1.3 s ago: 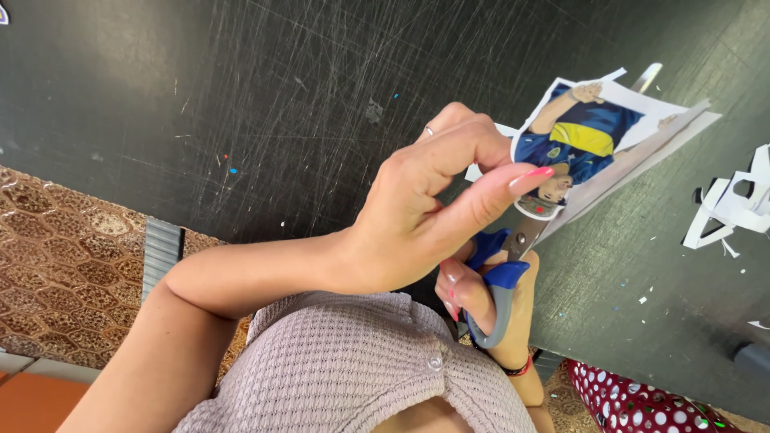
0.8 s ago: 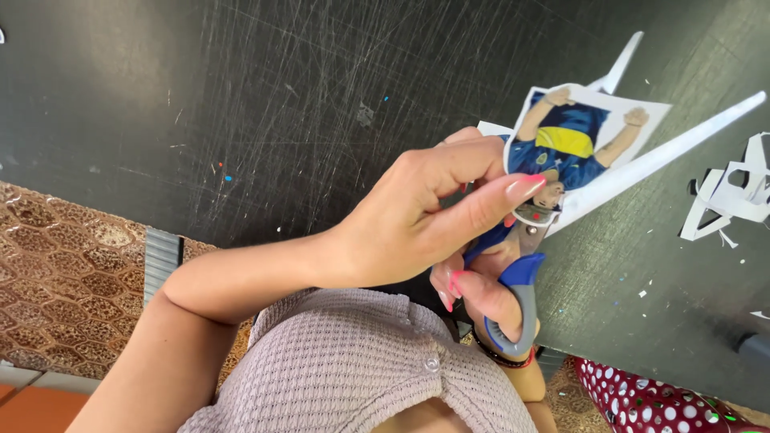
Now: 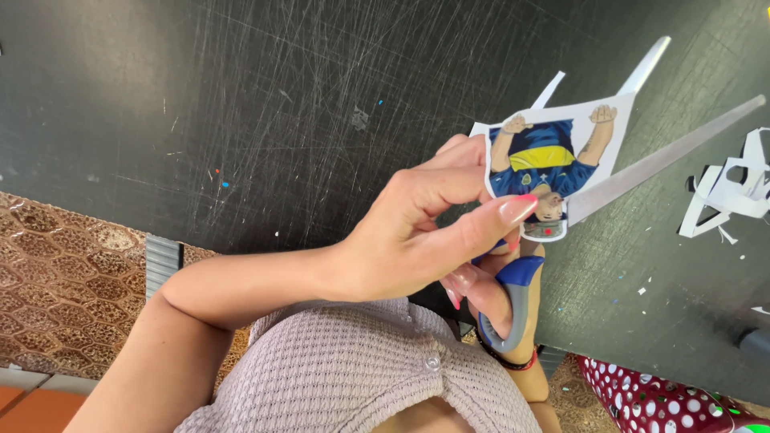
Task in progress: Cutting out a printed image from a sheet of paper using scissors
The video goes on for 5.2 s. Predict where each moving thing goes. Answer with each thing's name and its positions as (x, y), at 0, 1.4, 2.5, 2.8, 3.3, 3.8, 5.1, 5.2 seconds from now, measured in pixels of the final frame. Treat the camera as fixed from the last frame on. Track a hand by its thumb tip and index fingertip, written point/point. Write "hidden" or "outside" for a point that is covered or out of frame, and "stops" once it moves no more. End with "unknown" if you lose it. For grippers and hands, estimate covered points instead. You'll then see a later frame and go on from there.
blue and grey scissors: (538, 236) (537, 256) (539, 243) (538, 241) (533, 243) (535, 249) (494, 238) (500, 234)
footballer paper cutout: (544, 162) (524, 211) (519, 209) (526, 210) (524, 201) (526, 212) (482, 139) (504, 129)
left hand: (518, 207)/(498, 257) (499, 252)/(471, 288) (523, 229)/(480, 265) (527, 227)/(492, 260) (519, 215)/(502, 245) (516, 230)/(487, 256) (478, 108)/(433, 147) (464, 121)/(453, 146)
right hand: (445, 235)/(460, 256) (451, 279)/(477, 282) (461, 269)/(464, 299) (459, 256)/(470, 280) (462, 262)/(497, 296) (460, 266)/(468, 285) (434, 265)/(452, 296) (439, 257)/(452, 284)

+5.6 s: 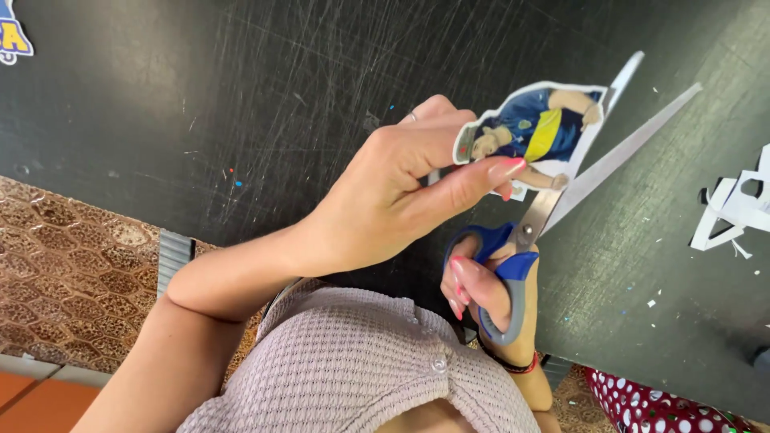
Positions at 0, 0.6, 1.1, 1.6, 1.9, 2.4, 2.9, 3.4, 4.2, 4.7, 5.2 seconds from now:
blue and grey scissors: (527, 231) (522, 234) (506, 241) (506, 245) (499, 250) (504, 240) (502, 239) (498, 247) (504, 242) (498, 245) (499, 234)
footballer paper cutout: (539, 135) (548, 132) (551, 139) (554, 148) (550, 149) (552, 147) (563, 137) (577, 158) (573, 168) (578, 182) (571, 154)
white paper offcut: hidden hidden hidden hidden hidden (442, 228) (442, 230) (443, 235) (493, 141) (495, 130) (506, 125)
left hand: (505, 172)/(503, 200) (504, 165)/(517, 181) (503, 129)/(502, 127) (509, 129)/(485, 152) (528, 115)/(506, 138) (441, 77)/(472, 120) (501, 182)/(481, 209) (504, 184)/(471, 210) (507, 198)/(462, 221) (508, 198)/(475, 216) (494, 188)/(484, 210)
right hand: (453, 255)/(464, 286) (447, 261)/(458, 287) (436, 271)/(448, 296) (442, 277)/(447, 281) (436, 280)/(444, 290) (441, 274)/(446, 279) (439, 272)/(445, 271) (435, 279)/(442, 286) (435, 275)/(452, 301) (432, 276)/(440, 300) (429, 265)/(451, 296)

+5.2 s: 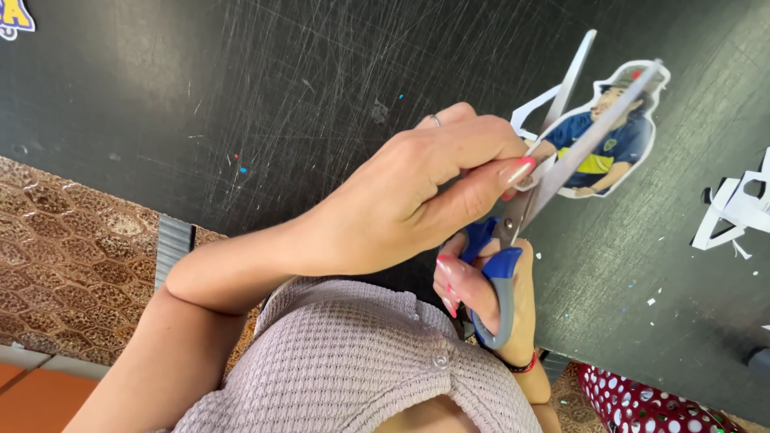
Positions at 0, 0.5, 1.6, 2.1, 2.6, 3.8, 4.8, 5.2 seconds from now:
blue and grey scissors: (510, 225) (511, 224) (514, 231) (516, 226) (513, 225) (521, 237) (568, 252) (578, 224)
footballer paper cutout: (596, 138) (597, 139) (601, 159) (598, 142) (596, 140) (556, 171) (584, 202) (584, 208)
white paper offcut: (529, 108) (494, 95) hidden (506, 105) (508, 109) hidden hidden hidden
left hand: (515, 172)/(502, 196) (520, 171)/(500, 202) (530, 186)/(491, 212) (529, 183)/(506, 222) (527, 171)/(527, 185) (550, 151)/(496, 161) (566, 210)/(519, 242) (565, 215)/(549, 261)
right hand: (439, 254)/(459, 287) (440, 256)/(449, 285) (440, 264)/(453, 305) (438, 261)/(450, 292) (440, 258)/(461, 286) (460, 280)/(479, 227) (471, 253)/(473, 289) (485, 221)/(474, 253)

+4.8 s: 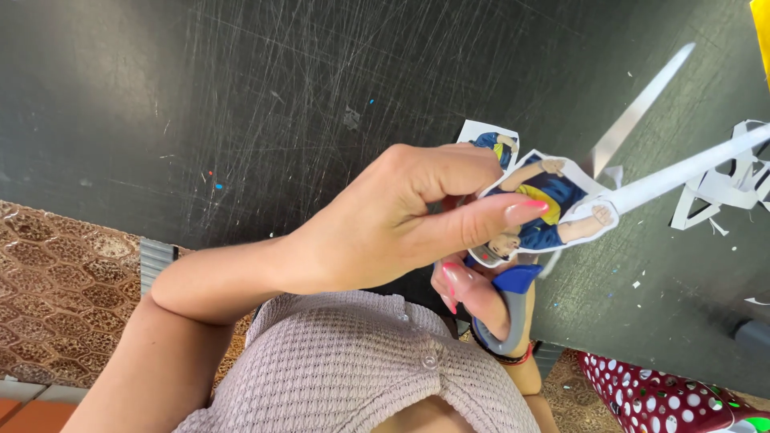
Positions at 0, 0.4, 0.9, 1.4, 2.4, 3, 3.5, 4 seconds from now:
blue and grey scissors: (541, 250) (553, 219) (573, 191) (492, 236) (487, 231) (497, 222) (503, 221) (521, 223)
footballer paper cutout: (541, 207) (543, 212) (521, 197) (451, 172) (453, 179) (465, 196) (465, 206) (481, 225)
left hand: (524, 217)/(484, 248) (523, 221)/(516, 264) (497, 205)/(504, 225) (450, 166)/(385, 176) (457, 174)/(396, 186) (465, 194)/(491, 199) (466, 203)/(483, 211) (476, 223)/(458, 257)
right hand: (448, 258)/(453, 292) (462, 223)/(456, 255) (479, 217)/(464, 253) (440, 291)/(446, 291) (429, 258)/(436, 262) (431, 265)/(442, 277) (427, 268)/(442, 287) (434, 266)/(440, 279)

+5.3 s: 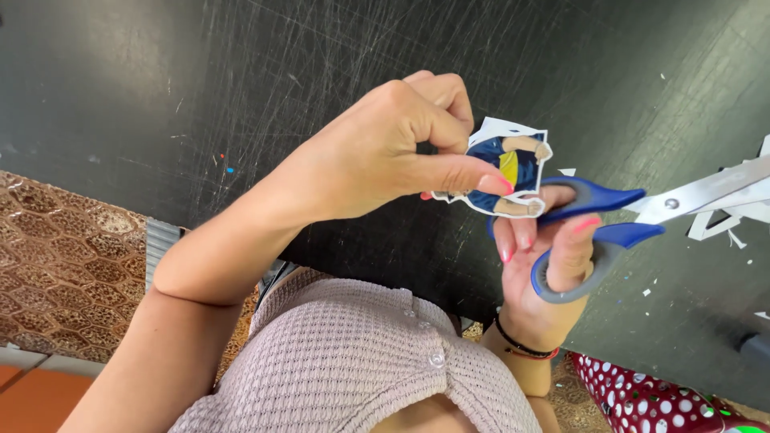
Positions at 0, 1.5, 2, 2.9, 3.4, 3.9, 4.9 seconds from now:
blue and grey scissors: (670, 203) (599, 199) (531, 213) (537, 223) (531, 231) (676, 313) (660, 208)
footballer paper cutout: (503, 172) (556, 112) (561, 122) (568, 137) (563, 128) (502, 141) hidden
footballer print on rectangular white paper: (510, 135) (510, 135) (510, 135) (510, 135) (510, 135) (510, 135) (543, 161)
white paper offcut: hidden hidden hidden hidden hidden (544, 232) (528, 162)
left hand: (500, 190)/(437, 199) (521, 145)/(513, 147) (524, 163)/(509, 184) (527, 175)/(520, 194) (518, 163)/(501, 182) (483, 158)/(486, 150) (497, 162)/(528, 134)
right hand: (588, 223)/(535, 206) (533, 270)/(493, 253) (453, 244)/(451, 269) (458, 249)/(459, 284) (456, 255)/(466, 287) (599, 308)/(567, 309) (568, 181)/(604, 166)

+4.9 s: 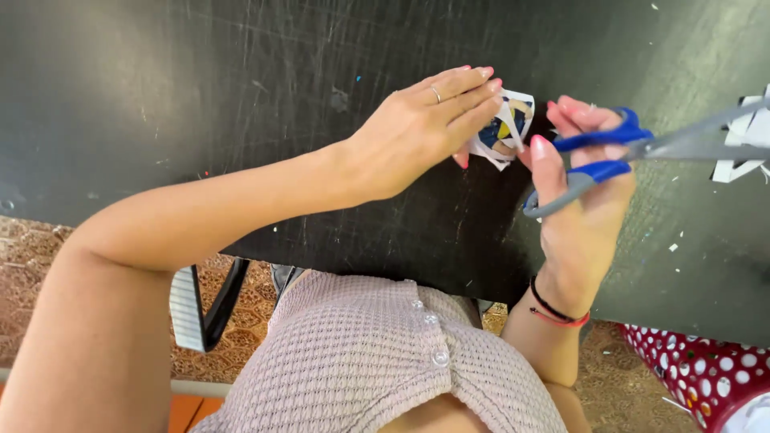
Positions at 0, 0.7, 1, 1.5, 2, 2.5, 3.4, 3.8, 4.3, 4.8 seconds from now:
blue and grey scissors: (644, 149) (670, 197) (486, 203) (483, 190) (490, 187) (499, 199) (509, 206) (511, 203) (507, 214) (500, 191)
footballer print on rectangular white paper: (503, 125) (560, 105) (455, 60) (478, 80) (484, 82) (494, 83) (512, 98) (520, 98) (505, 98) (524, 67)
white paper offcut: (499, 130) (467, 44) stops
left hand: (474, 136)/(496, 101) (533, 177)/(552, 111) (439, 69)/(457, 70) (456, 97)/(484, 71) (460, 99)/(489, 84) (461, 107)/(491, 87) (474, 128)/(510, 98) (476, 129)/(512, 103) (470, 130)/(507, 102) (481, 127)/(496, 134)
right hand: (542, 141)/(577, 117) (538, 171)/(569, 170) (444, 252)/(432, 260) (427, 232)/(438, 252) (429, 221)/(459, 262) (438, 234)/(449, 256) (441, 237)/(447, 248) (438, 233)/(446, 249) (444, 240)/(460, 269) (427, 226)/(444, 254)

